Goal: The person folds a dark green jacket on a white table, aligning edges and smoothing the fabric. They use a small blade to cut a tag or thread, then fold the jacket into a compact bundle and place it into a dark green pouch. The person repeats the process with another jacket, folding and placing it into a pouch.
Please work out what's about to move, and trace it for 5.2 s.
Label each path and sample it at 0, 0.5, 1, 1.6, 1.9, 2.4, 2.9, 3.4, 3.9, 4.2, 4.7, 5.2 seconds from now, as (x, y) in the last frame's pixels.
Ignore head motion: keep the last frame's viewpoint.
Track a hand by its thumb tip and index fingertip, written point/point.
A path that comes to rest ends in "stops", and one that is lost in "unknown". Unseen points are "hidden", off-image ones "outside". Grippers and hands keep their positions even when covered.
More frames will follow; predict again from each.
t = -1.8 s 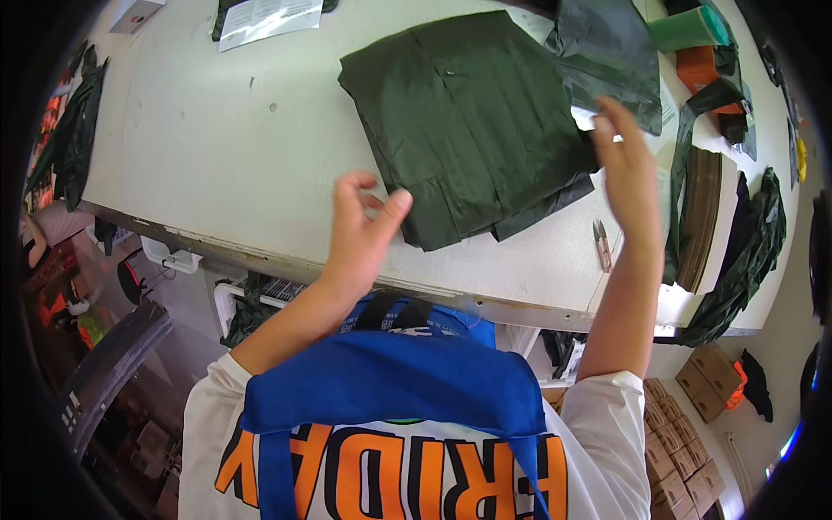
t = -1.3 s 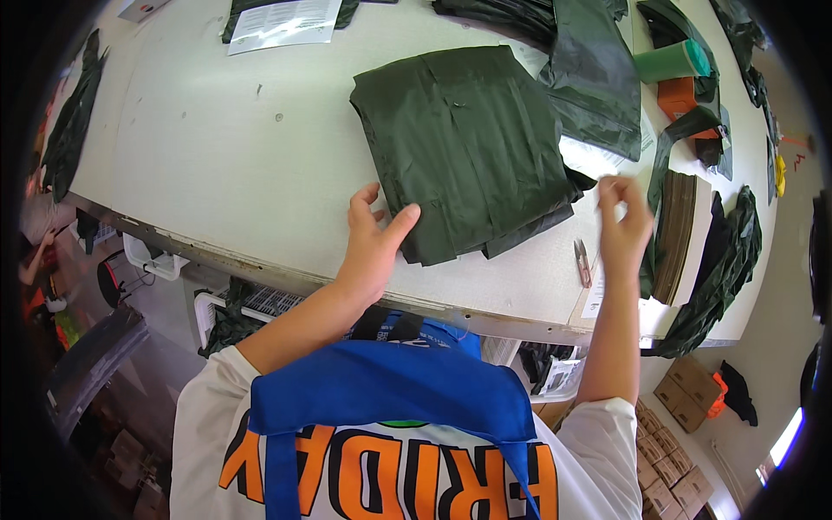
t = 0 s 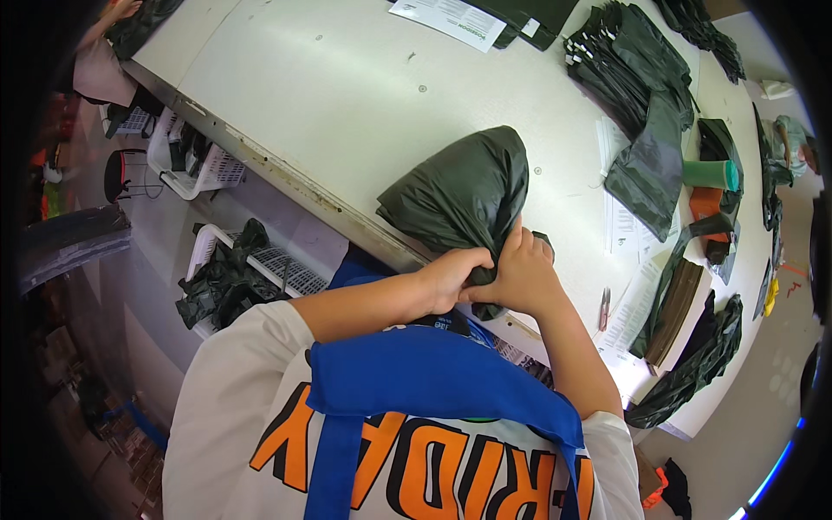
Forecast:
folded dark green jacket: (465, 201) (402, 244) (424, 215) (521, 215) (540, 199) (533, 194) (551, 163) (500, 162) (473, 146) (466, 143) (410, 231) (465, 206)
dark green pouch with printed label: (474, 13) (474, 13) (474, 13) outside (416, 54) (363, 130) (351, 134) (357, 136) (353, 130) (349, 123) (360, 104) (367, 93)
left hand: (489, 262)/(495, 269) (424, 160)/(421, 134) (409, 139)/(420, 128) (419, 15)/(405, 7) (360, 90)/(356, 89) (329, 209)/(294, 165) (421, 253)/(436, 241) (342, 200)/(304, 157) (346, 201)/(315, 162) (349, 185)/(350, 149) (347, 144)/(362, 120) (402, 187)/(400, 178)
right hand: (464, 294)/(523, 219) (454, 287)/(443, 245) (473, 274)/(483, 246) (524, 278)/(547, 261) (541, 256)/(559, 239) (544, 241)/(533, 211) (560, 217)/(496, 182) (503, 201)/(495, 180) (468, 182)/(461, 165) (468, 181)/(462, 164) (483, 265)/(477, 229) (465, 211)/(485, 193)

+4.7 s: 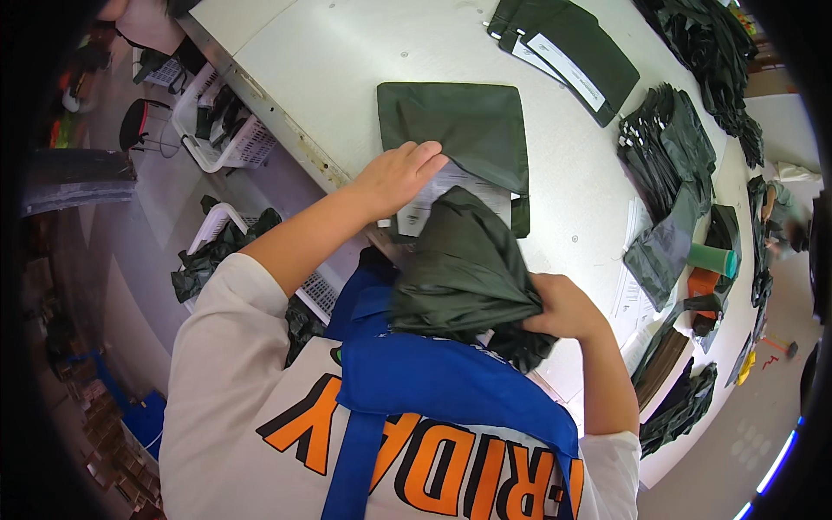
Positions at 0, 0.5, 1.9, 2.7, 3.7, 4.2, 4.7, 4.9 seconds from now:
folded dark green jacket: (465, 276) (516, 263) (516, 269) (486, 273) (464, 274) (442, 283) (468, 301) (509, 213)
dark green pouch with printed label: (455, 149) (485, 155) (544, 191) (505, 195) (483, 184) (491, 201) (507, 218) (547, 215)
left hand: (421, 178)/(442, 160) (474, 238)/(477, 231) (458, 279)/(481, 247) (453, 265)/(459, 207) (447, 270)/(448, 214) (431, 283)/(432, 224) (434, 274)/(433, 212) (486, 163)/(467, 136)
right hand: (527, 319)/(524, 286) (518, 269)/(533, 253) (550, 233)/(553, 214) (510, 222)/(518, 196) (458, 190)/(471, 162) (474, 287)/(489, 262) (518, 283)/(529, 279) (518, 286)/(514, 278)

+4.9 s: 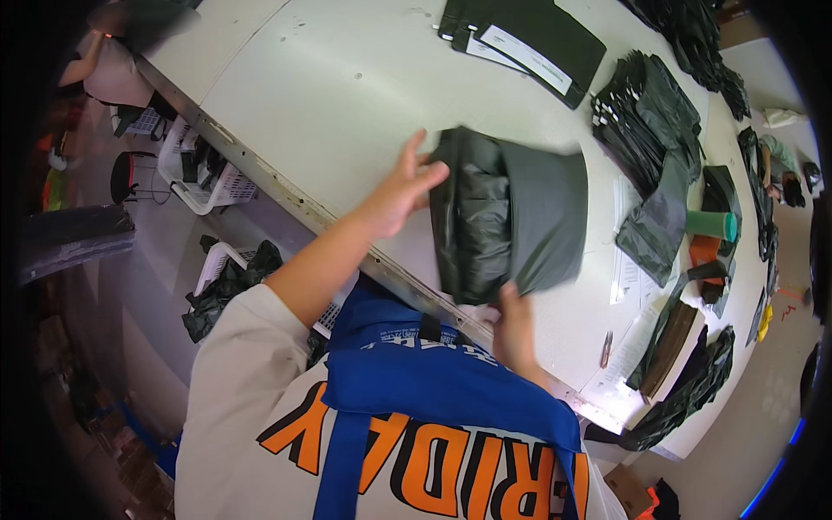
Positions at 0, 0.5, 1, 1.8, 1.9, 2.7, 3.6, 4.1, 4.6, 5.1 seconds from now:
folded dark green jacket: (481, 218) (478, 229) (486, 239) (488, 255) (488, 256) (485, 272) (471, 275) (478, 271) (464, 265) (473, 242)
dark green pouch with printed label: (514, 218) (491, 269) (495, 272) (504, 283) (504, 283) (505, 294) (499, 292) (499, 281) (498, 269) (518, 254)
left hand: (446, 175)/(428, 148) (461, 233)/(443, 198) (487, 240)/(469, 199) (495, 253)/(482, 233) (495, 253)/(483, 232) (490, 252)/(488, 260) (475, 212)/(475, 204) (486, 212)/(482, 206) (426, 234)/(427, 224) (450, 232)/(451, 232)
right hand: (503, 290)/(499, 281) (511, 194)/(522, 178) (511, 216)/(518, 183) (506, 226)/(514, 193) (507, 226)/(514, 193) (514, 245)/(508, 217) (503, 257)/(501, 218) (508, 227)/(520, 211) (501, 215)/(508, 198) (454, 301)/(455, 271)

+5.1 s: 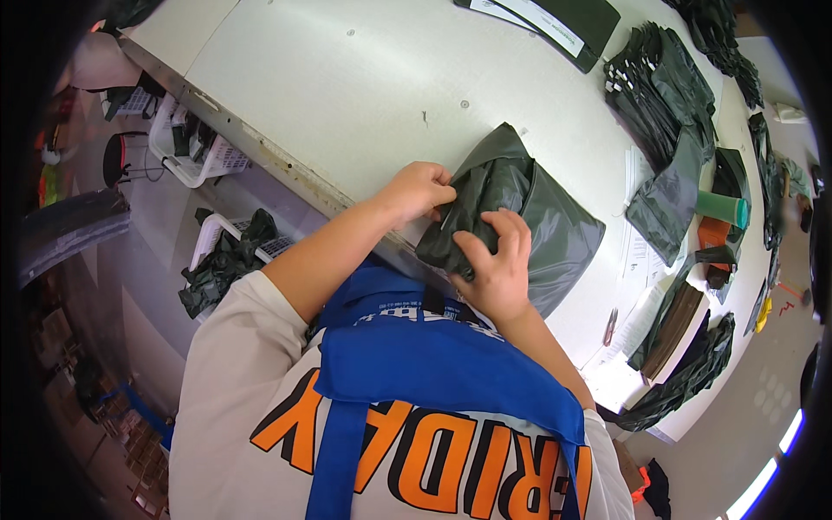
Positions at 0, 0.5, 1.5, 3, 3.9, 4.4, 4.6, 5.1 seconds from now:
folded dark green jacket: (478, 208) (483, 196) (492, 186) hidden hidden hidden hidden hidden
dark green pouch with printed label: (526, 224) (531, 215) (533, 214) (531, 227) (527, 218) (527, 210) (532, 216) (545, 404)
left hand: (453, 196)/(454, 196) (445, 228)/(438, 229) (458, 192)/(447, 185) (511, 205)/(509, 198) (466, 283)/(489, 238) (462, 275)/(487, 229) (496, 199)/(492, 170) (529, 475)/(562, 467)
right hand: (455, 272)/(457, 239) (464, 249)/(456, 220) (457, 245)/(480, 172) (472, 275)/(469, 265) (528, 186)/(533, 185) (549, 158)/(558, 158) (518, 212)/(550, 206) (539, 471)/(553, 458)

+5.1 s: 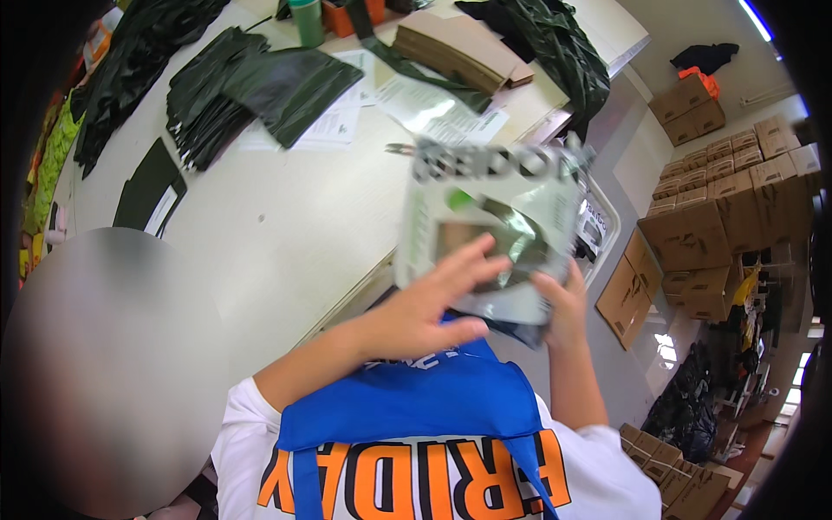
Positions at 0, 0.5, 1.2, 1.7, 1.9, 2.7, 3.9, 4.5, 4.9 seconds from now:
dark green pouch with printed label: (491, 234) (550, 197) hidden hidden hidden hidden hidden hidden hidden
dark green hooded jacket: hidden hidden (432, 470) (446, 451) (446, 449) outside hidden (144, 265) (134, 274)
left hand: (475, 326)/(498, 262) (479, 294)/(475, 272) (437, 425)/(434, 436) (465, 418)/(469, 438) (466, 422)/(467, 419) outside unknown
right hand: (531, 280)/(537, 244) (589, 218)/(592, 220) (422, 315)/(419, 304) (391, 355)/(390, 341) (385, 365)/(383, 352) outside unknown

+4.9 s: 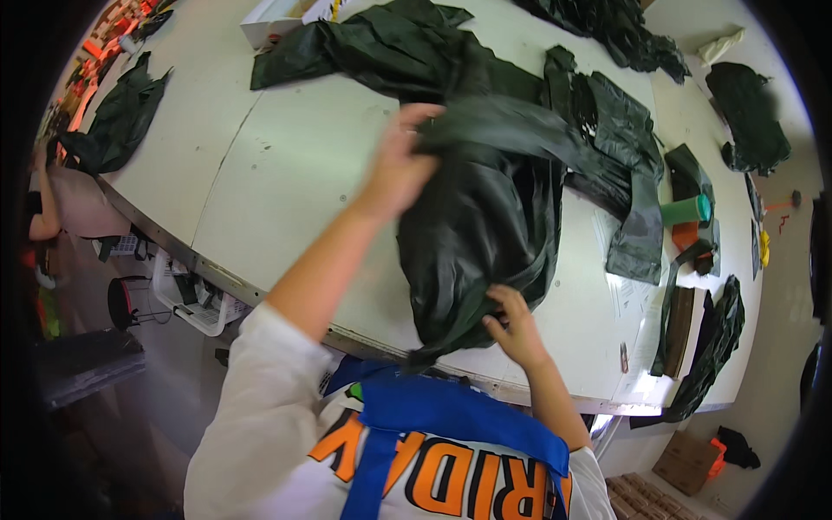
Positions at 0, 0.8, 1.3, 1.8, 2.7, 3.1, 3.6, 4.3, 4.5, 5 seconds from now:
dark green hooded jacket: (481, 162) (460, 144) (459, 172) (451, 226) (453, 278) (446, 280) (445, 290) (493, 319) (487, 318) (481, 306)
left hand: (425, 162)/(427, 123) (435, 178)/(415, 144) (352, 246)/(342, 234) (431, 352)/(434, 344) (471, 426)/(480, 400) (470, 434)/(477, 407) (454, 433)/(464, 404) (486, 406)/(484, 369) (489, 409)/(487, 380) (438, 409)/(427, 403)
right hand: (482, 325)/(482, 298) (498, 213)/(512, 178) (531, 321)/(539, 309) (525, 326)/(508, 317) (492, 294)/(488, 276) (470, 266)/(472, 266) (498, 285)/(505, 278) (568, 408)/(601, 363) (539, 380)/(559, 361) (589, 345)/(590, 335)

